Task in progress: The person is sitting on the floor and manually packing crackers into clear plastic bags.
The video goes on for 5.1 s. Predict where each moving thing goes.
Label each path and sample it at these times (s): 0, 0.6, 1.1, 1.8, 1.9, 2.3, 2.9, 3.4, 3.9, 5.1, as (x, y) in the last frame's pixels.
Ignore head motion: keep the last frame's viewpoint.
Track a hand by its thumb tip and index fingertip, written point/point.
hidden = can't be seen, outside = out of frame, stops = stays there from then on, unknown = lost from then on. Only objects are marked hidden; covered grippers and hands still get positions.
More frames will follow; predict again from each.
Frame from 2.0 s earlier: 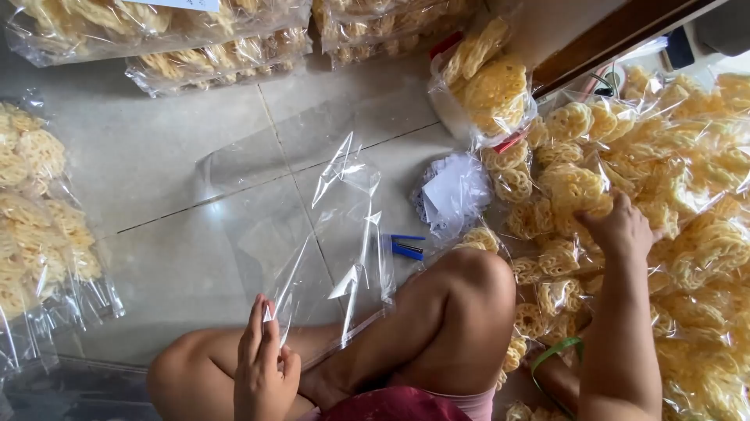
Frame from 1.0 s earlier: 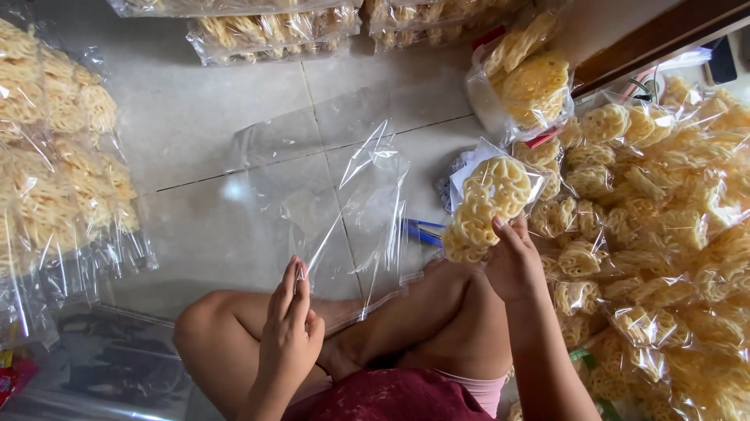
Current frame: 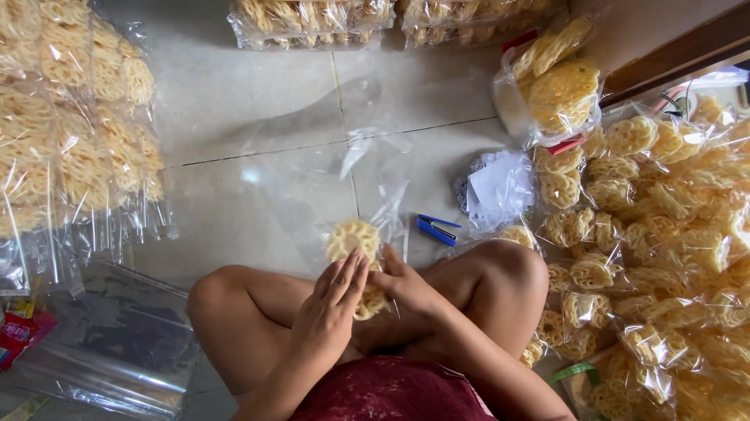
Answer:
large clear plastic bag: (346, 210) (312, 211) (333, 229) (393, 289) (373, 310) (372, 288) (349, 288) (329, 261) (306, 208) (328, 249)
small packet of round crackers: (357, 263) (340, 191) (338, 138) (343, 250) (336, 257) (343, 233) (322, 215) (282, 161) (323, 132) (312, 89)
left hand: (340, 294)/(367, 261) (353, 300)/(388, 276) (378, 363)/(434, 356) (334, 259)/(375, 270) (330, 264)/(370, 266) (299, 284)/(297, 257) (225, 300)/(293, 260) (301, 308)/(337, 296) (374, 353)/(317, 298) (282, 291)/(261, 245)
right hand: (364, 274)/(362, 252) (348, 190)/(358, 172) (346, 152)/(362, 123) (381, 271)/(342, 281) (406, 308)/(355, 301) (259, 353)/(285, 278) (327, 253)/(313, 247) (304, 197)/(299, 152) (329, 175)/(339, 130) (319, 137)/(310, 103)

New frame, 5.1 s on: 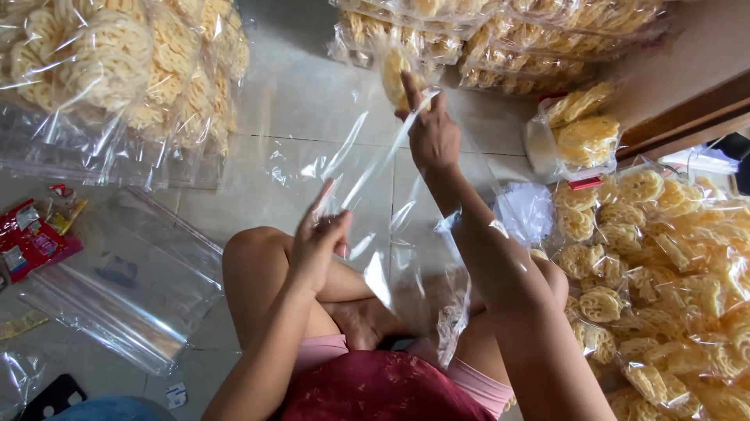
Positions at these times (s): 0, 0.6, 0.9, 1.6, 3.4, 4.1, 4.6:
large clear plastic bag: (387, 199) (374, 216) (372, 214) (385, 202) (371, 194) stops
small packet of round crackers: (397, 80) (399, 155) stops
small packet of round crackers: hidden hidden hidden hidden (368, 252) (385, 252) (375, 246)
left hand: (349, 215)/(331, 184) (319, 216)/(320, 208) (321, 216)/(320, 205) (321, 220)/(307, 204) (347, 276)/(344, 251) (352, 248)/(368, 241) (358, 238)/(361, 237)
right hand: (396, 114)/(404, 78) (403, 191)/(400, 168) (413, 192)/(405, 167) (507, 280)/(506, 270) (408, 265)/(425, 266) (411, 283)/(405, 281) (405, 285)/(415, 242)

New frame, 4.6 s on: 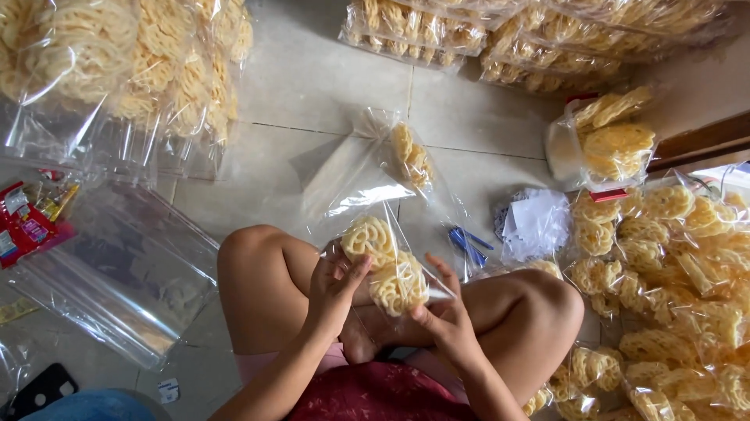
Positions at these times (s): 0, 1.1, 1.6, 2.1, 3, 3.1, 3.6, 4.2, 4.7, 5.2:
large clear plastic bag: (381, 199) (381, 199) (381, 199) (388, 209) (377, 209) (379, 210) (380, 216) (383, 207) (378, 217) (353, 228)
small packet of round crackers: (384, 264) (378, 281) (381, 277) (565, 270) (539, 266) (538, 267) (531, 276) (431, 338) (409, 249) (362, 180)
left hand: (367, 257)/(369, 254) (360, 274)/(368, 287) (391, 296)/(397, 292) (406, 319)/(404, 276) (385, 316)/(384, 300) (384, 313)/(380, 306) (385, 301)/(384, 298) (381, 277)/(380, 277) (400, 300)/(395, 300) (382, 319)/(381, 323)
right hand: (414, 310)/(428, 260) (397, 311)/(400, 280) (399, 324)/(421, 283) (592, 301)/(577, 277) (565, 294)/(551, 277) (563, 296)/(551, 282) (561, 293)/(558, 278) (468, 322)/(463, 330) (435, 257)/(432, 253) (366, 200)/(382, 183)

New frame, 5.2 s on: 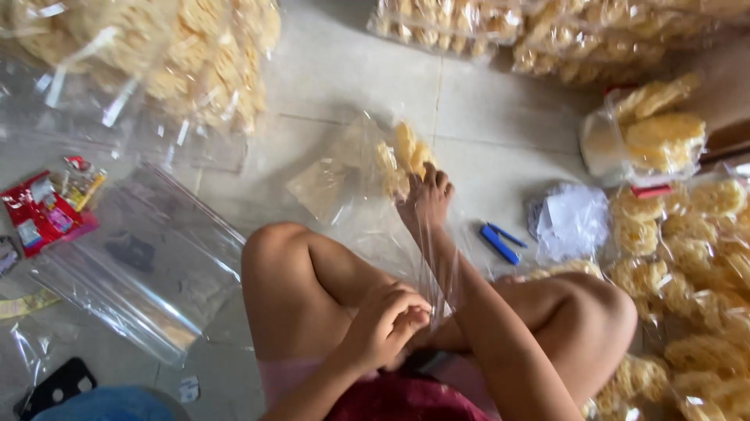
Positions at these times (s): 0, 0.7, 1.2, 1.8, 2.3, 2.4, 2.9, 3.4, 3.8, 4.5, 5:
large clear plastic bag: (387, 216) (377, 206) (395, 193) (428, 226) (431, 226) (424, 226) (412, 219) (412, 208) (407, 197) (414, 191) (414, 191)
small packet of round crackers: (391, 171) (385, 150) (404, 129) (430, 148) (423, 142) (435, 145) (390, 145) (403, 136) (417, 133) stops
left hand: (422, 311)/(420, 315) (369, 256)/(356, 234) (427, 323)/(381, 270) (398, 357)/(402, 314) (358, 180)/(379, 188) (360, 179)/(371, 181) (350, 174)/(355, 177) (349, 177)/(340, 172) (343, 173)/(338, 169) (336, 186)/(333, 182) (341, 189)/(339, 182)
right hand: (394, 192)/(410, 176) (374, 183)/(390, 148) (398, 149)/(418, 137) (423, 172)/(447, 153) (425, 175)/(424, 141) (430, 168)/(424, 133) (401, 166)/(394, 152) (406, 164)/(400, 155) (432, 226)/(431, 203) outside outside

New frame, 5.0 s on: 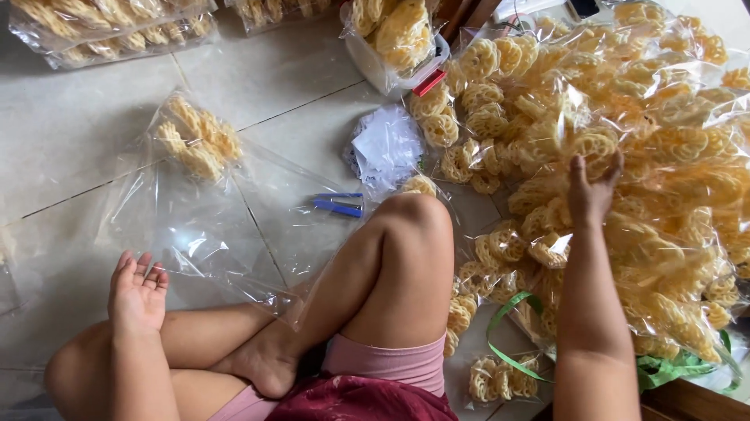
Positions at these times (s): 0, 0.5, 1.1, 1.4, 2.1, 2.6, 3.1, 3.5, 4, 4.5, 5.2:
large clear plastic bag: (217, 216) (217, 216) (217, 216) (217, 216) (217, 216) (211, 212) (201, 213) (190, 222) (200, 219) (204, 218) (186, 225)
small packet of round crackers: (589, 143) (584, 198) (507, 120) (212, 300) (229, 316) (393, 181) (353, 217) (328, 299) (317, 319) (234, 373) (299, 321)
left hand: (131, 261)/(130, 253) (132, 263)/(128, 254) (158, 310)/(141, 301) (201, 338)/(229, 288) (203, 345)/(212, 307) (292, 307)/(279, 278) (266, 302)/(264, 303) (238, 316)/(239, 311) (229, 327)/(237, 299) (245, 309)/(233, 291) (233, 327)/(197, 302)
right hand: (576, 157)/(621, 148) (575, 201)/(634, 185) (541, 164)/(526, 134) (281, 313)/(276, 299) (269, 334)/(276, 275) (408, 221)/(414, 177) (378, 249)/(380, 201) (357, 291)/(348, 283) (353, 305)/(343, 291) (273, 346)/(259, 337) (335, 348)/(314, 337)

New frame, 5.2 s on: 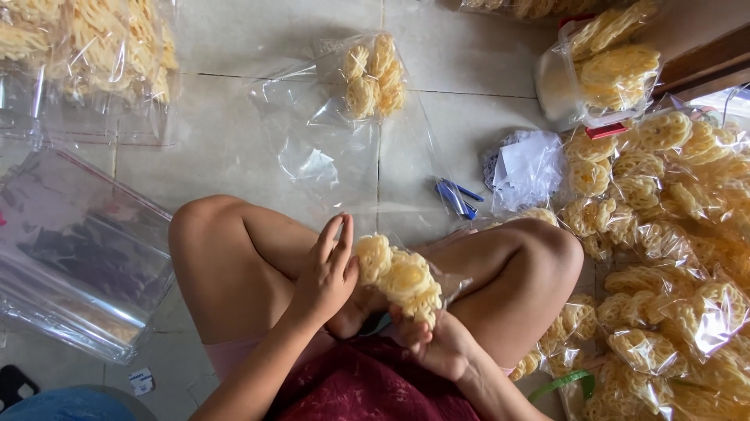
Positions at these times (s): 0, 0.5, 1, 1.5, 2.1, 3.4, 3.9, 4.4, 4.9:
large clear plastic bag: (352, 146) (340, 139) (349, 155) (348, 159) (312, 156) (324, 165) (323, 164) (348, 158) (347, 156)
small packet of round crackers: (400, 278) (365, 191) (356, 178) (346, 168) (281, 104) (273, 109) (273, 102) (304, 90) (298, 102)
left hand: (354, 254)/(349, 217) (343, 252)/(346, 222) (344, 240)/(346, 230) (358, 263)/(361, 257) (347, 267)/(349, 266) (256, 133)/(266, 136) (274, 133)/(280, 138) (284, 147)/(287, 129) (277, 132)/(292, 133)
right hand: (418, 319)/(403, 300) (374, 226)/(369, 211) (379, 198)/(398, 196) (351, 201)/(372, 193) (308, 137)/(324, 139) (285, 142)/(301, 121) (273, 135)/(288, 103) (310, 122)/(327, 94) (297, 115)/(299, 70)

